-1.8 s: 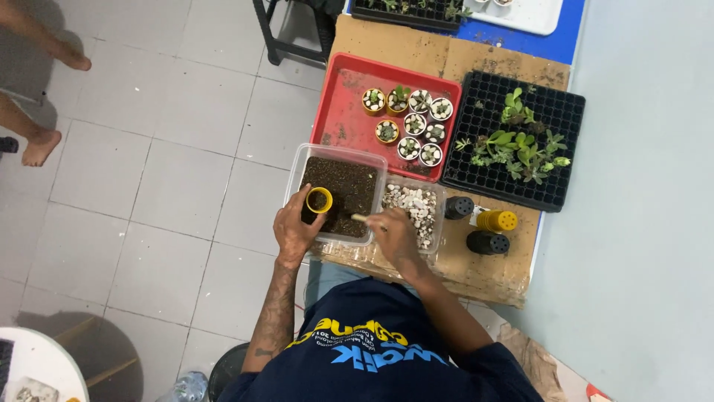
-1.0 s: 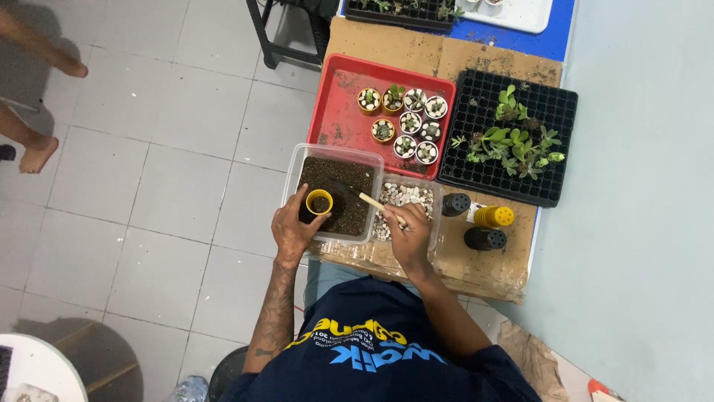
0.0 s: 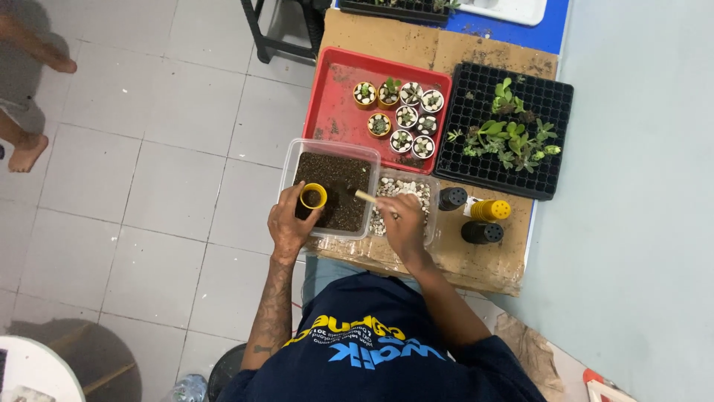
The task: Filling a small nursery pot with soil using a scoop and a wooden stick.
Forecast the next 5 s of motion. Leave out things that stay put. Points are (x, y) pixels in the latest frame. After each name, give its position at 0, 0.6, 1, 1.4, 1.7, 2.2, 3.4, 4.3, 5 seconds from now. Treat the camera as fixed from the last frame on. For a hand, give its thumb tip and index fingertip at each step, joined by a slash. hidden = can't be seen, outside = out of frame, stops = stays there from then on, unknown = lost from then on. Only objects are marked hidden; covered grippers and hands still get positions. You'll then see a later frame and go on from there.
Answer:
small yellow nursery pot: (312, 197) (314, 200) (310, 197) (311, 201) (313, 200) (310, 202) (312, 206) (307, 194) (294, 190)
small scoop with wooden handle: (359, 194) (369, 197) (345, 199) (353, 191) (349, 198) (344, 197) (349, 198) (363, 179) (345, 204)
left hand: (322, 209)/(303, 182) (326, 213)/(302, 191) (316, 211)/(302, 183) (324, 212)/(301, 185) (324, 211)/(299, 183) (327, 211)/(299, 180) (333, 215)/(300, 178) (316, 208)/(292, 178) (307, 201)/(286, 175)
right hand: (380, 207)/(376, 204) (395, 200)/(392, 201) (361, 207)/(359, 207) (376, 191)/(373, 195) (377, 204)/(373, 203) (362, 194)/(362, 197) (378, 195)/(375, 195) (389, 182)/(386, 184) (363, 198)/(364, 200)

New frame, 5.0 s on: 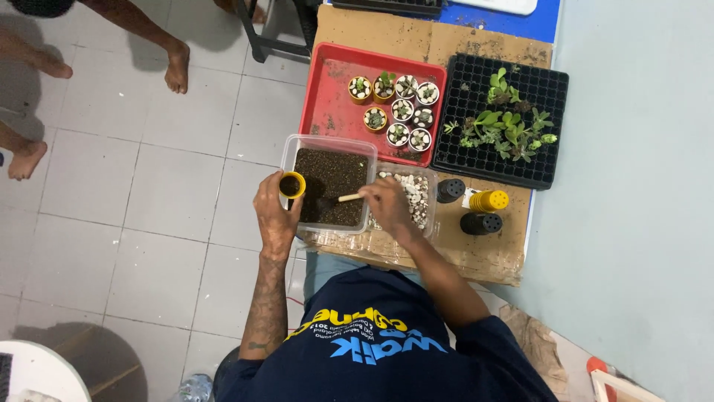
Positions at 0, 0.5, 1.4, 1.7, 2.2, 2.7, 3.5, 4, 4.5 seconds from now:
small yellow nursery pot: (291, 185) (312, 191) (310, 196) (297, 185) (299, 191) (296, 188) (309, 193) (293, 189) (306, 188)
small scoop with wooden handle: (343, 199) (346, 187) (343, 196) (346, 195) (359, 187) (343, 205) (358, 177) (350, 190) (352, 182)
left hand: (305, 197)/(283, 171) (327, 202)/(303, 171) (331, 200)/(297, 173) (308, 195)/(284, 174) (316, 197)/(288, 183) (311, 192)/(287, 177) (320, 196)/(299, 179) (304, 198)/(280, 180) (319, 200)/(294, 181)
right hand: (361, 192)/(361, 194) (375, 197)/(371, 194) (375, 199)/(372, 197) (363, 199)/(363, 198) (385, 184)/(382, 185) (359, 200)/(358, 201) (386, 190)/(382, 184) (371, 189)/(369, 192) (374, 197)/(370, 192)

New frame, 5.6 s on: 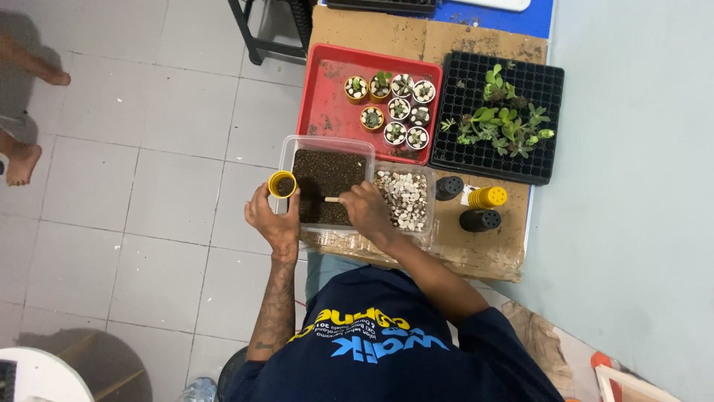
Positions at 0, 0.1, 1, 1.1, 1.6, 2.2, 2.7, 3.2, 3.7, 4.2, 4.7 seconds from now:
small yellow nursery pot: (282, 185) (279, 187) (275, 185) (274, 186) (306, 182) (287, 185) (302, 186) (297, 191) (301, 189) (296, 186) (295, 187)
small scoop with wooden handle: (329, 200) (329, 198) (328, 201) (331, 199) (342, 178) (347, 195) (349, 182) (361, 195) (351, 189) (342, 177) (338, 176)
left hand: (299, 194)/(269, 185) (293, 194)/(264, 184) (289, 194)/(262, 182) (287, 195)/(260, 182) (315, 195)/(291, 180) (299, 197)/(273, 183) (314, 201)/(290, 184) (306, 202)/(286, 183) stops
right hand: (340, 199)/(345, 202) (342, 194)/(345, 197) (339, 200)/(343, 202) (344, 196)/(346, 200) (367, 190)/(363, 184) (368, 187)/(365, 191) (370, 197)/(367, 191) (383, 190)/(380, 192) (372, 190)/(369, 187) (354, 187)/(356, 183) (350, 182)/(352, 183)

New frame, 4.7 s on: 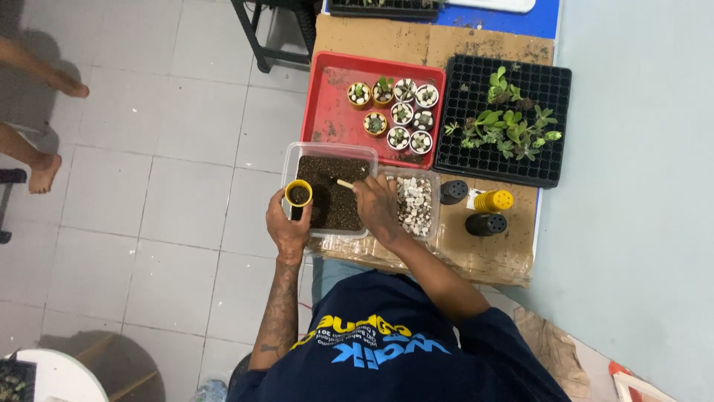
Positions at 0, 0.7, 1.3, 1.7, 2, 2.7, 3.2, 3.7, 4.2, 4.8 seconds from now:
small yellow nursery pot: (298, 193) (300, 193) (283, 200) (290, 195) (298, 192) (290, 194) (305, 193) (298, 192) (305, 191) (303, 195)
small scoop with wooden handle: (340, 182) (342, 182) (328, 194) (349, 183) (353, 183) (343, 211) (351, 186) (351, 209) (358, 186) (368, 200)
left hand: (313, 203)/(286, 191) (313, 205)/(287, 191) (301, 203)/(271, 196) (303, 202)/(275, 191) (309, 201)/(284, 188) (301, 203)/(276, 190) (315, 201)/(290, 188) stops
right hand: (352, 188)/(354, 189) (369, 191)/(367, 189) (340, 194)/(343, 196) (370, 183)/(370, 185) (378, 187)/(374, 187) (362, 205)/(361, 209) (377, 202)/(373, 194) (373, 202)/(371, 205) (382, 199)/(376, 194) (397, 194)/(388, 197)

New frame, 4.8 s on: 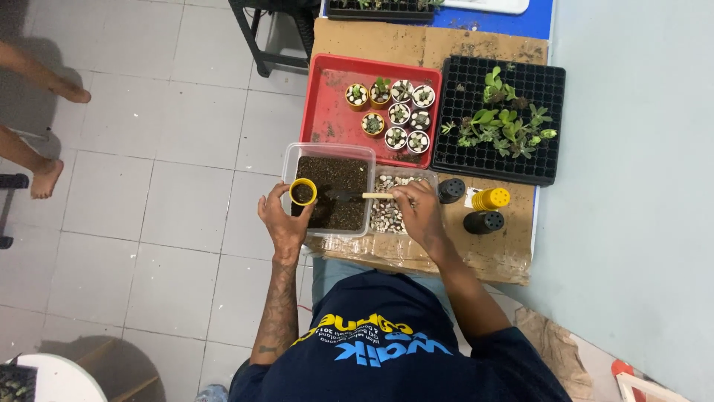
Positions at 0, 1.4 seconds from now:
right hand: (394, 189)/(386, 192) (385, 200)/(380, 196)

